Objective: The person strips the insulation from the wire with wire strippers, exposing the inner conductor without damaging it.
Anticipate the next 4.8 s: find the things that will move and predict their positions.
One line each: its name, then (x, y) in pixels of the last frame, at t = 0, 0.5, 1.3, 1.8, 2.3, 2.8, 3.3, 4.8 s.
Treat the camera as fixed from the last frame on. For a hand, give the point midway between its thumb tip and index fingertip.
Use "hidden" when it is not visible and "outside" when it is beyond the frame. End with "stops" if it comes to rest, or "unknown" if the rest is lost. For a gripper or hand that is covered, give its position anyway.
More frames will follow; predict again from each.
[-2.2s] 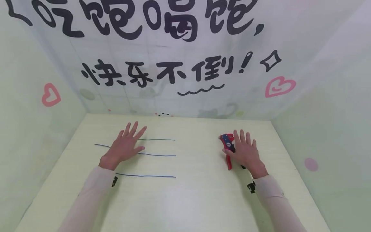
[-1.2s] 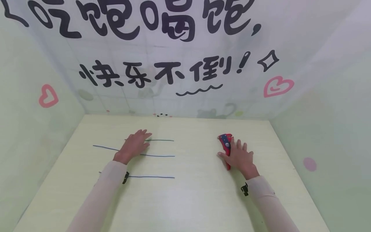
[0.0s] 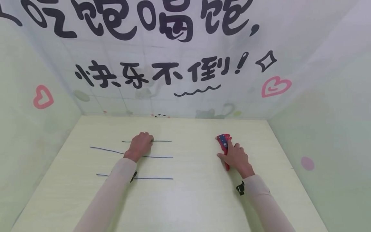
red and blue wire stripper: (225, 146) (225, 146) (226, 142) (219, 143) (212, 145) (210, 147) (212, 146) (207, 144)
short green wire: (147, 141) (146, 143) (149, 138) (154, 136) (164, 138) (169, 138) (172, 139) (169, 135)
left hand: (152, 144) (150, 144) (154, 138) (162, 136) (173, 140) (177, 140) (180, 141) (178, 138)
right hand: (226, 149) (229, 153) (231, 149) (215, 151) (208, 155) (206, 156) (207, 157) (201, 155)

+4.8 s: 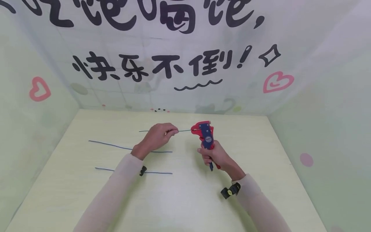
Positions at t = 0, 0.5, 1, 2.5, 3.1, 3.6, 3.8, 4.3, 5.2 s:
red and blue wire stripper: (208, 140) (208, 141) (208, 141) (211, 139) (212, 139) (216, 137) stops
short green wire: (169, 131) (168, 130) (165, 129) (163, 130) (163, 130) (159, 130) (160, 130) (160, 130) (149, 136)
left hand: (179, 133) (178, 133) (176, 133) (173, 132) (173, 132) (170, 131) (171, 131) (170, 133) (159, 137)
right hand: (201, 151) (201, 151) (202, 151) (205, 149) (205, 148) (209, 147) stops

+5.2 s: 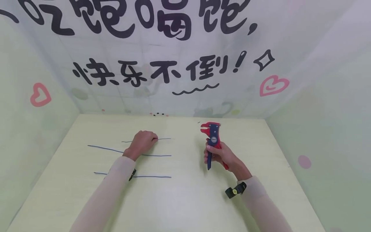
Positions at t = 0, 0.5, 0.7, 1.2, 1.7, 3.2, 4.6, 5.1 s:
red and blue wire stripper: (214, 140) (212, 142) (212, 142) (213, 142) (212, 143) (207, 147) (203, 150) (204, 150)
long blue wire: (129, 153) (129, 153) (129, 153) (129, 153) (129, 153) (130, 140) (141, 144) (141, 143)
left hand: (157, 140) (155, 143) (155, 143) (157, 147) (155, 154) (160, 142) (174, 143) (174, 144)
right hand: (207, 147) (205, 150) (205, 150) (205, 150) (205, 151) (201, 155) (197, 160) (198, 161)

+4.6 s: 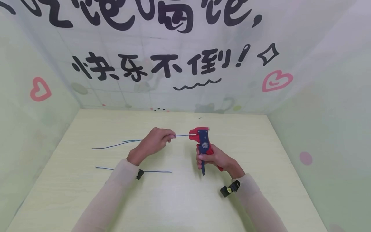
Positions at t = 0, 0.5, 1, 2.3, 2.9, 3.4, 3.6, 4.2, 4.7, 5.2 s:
long blue wire: (142, 140) (142, 139) (141, 138) (138, 134) (135, 136) (136, 140) (136, 143) (135, 148) stops
left hand: (175, 139) (175, 140) (175, 137) (169, 134) (165, 136) (164, 142) (164, 145) (164, 149) (162, 149) (156, 169)

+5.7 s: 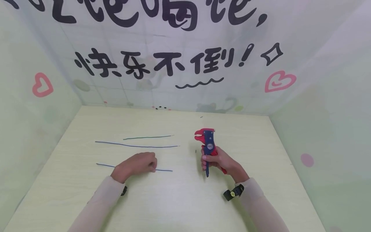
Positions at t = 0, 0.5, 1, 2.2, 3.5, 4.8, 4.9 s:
red and blue wire stripper: (210, 148) (209, 149) (209, 150) (203, 151) stops
medium blue wire: (134, 168) (134, 167) (139, 155) (155, 143) (155, 140) (151, 143) (151, 143)
left hand: (154, 172) (153, 169) (157, 156) (173, 146) (170, 145) stops
right hand: (203, 157) (202, 158) (202, 160) (198, 163) (192, 166) stops

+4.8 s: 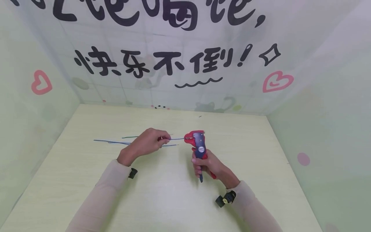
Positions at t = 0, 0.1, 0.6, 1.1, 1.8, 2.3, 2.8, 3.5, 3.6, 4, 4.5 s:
red and blue wire stripper: (201, 150) (200, 150) (200, 148) (204, 147) (205, 146) (207, 144) (213, 144) (217, 147) (217, 147) (218, 143) (223, 139)
medium blue wire: (151, 141) (151, 141) (150, 141) (147, 141) (147, 141) (146, 141) (143, 142) (140, 158) (140, 158) (142, 160) (141, 162)
left hand: (170, 143) (170, 143) (170, 143) (166, 142) (167, 143) (166, 142) (163, 145) (162, 160) (161, 161) (161, 161) (159, 163)
right hand: (194, 162) (194, 162) (194, 159) (196, 157) (197, 156) (200, 154) (207, 153) (210, 156) (210, 157) (212, 150) (222, 141)

